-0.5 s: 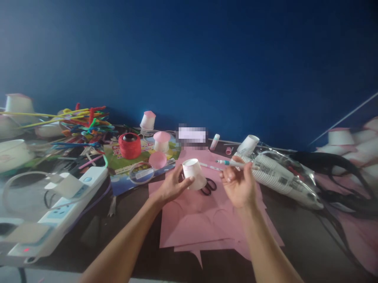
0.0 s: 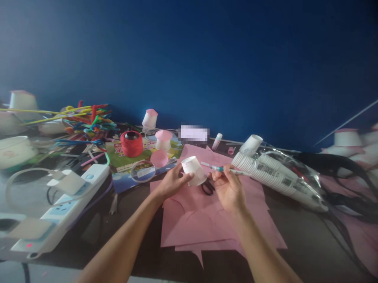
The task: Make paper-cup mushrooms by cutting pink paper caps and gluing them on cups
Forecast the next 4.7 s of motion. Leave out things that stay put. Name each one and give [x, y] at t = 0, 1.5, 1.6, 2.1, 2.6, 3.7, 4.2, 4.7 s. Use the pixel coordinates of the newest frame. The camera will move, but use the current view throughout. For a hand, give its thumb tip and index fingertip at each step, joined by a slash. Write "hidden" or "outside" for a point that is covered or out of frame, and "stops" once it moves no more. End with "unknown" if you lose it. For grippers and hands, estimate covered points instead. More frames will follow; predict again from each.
white marker with teal tip: [230, 171] [222, 183] [227, 182] [229, 179] [231, 179] [230, 181] stops
right hand: [225, 168]/[225, 172] [208, 180]/[207, 181] [210, 179]/[210, 179] [213, 175]/[213, 175] [215, 176]/[214, 176] [214, 177]/[213, 178] stops

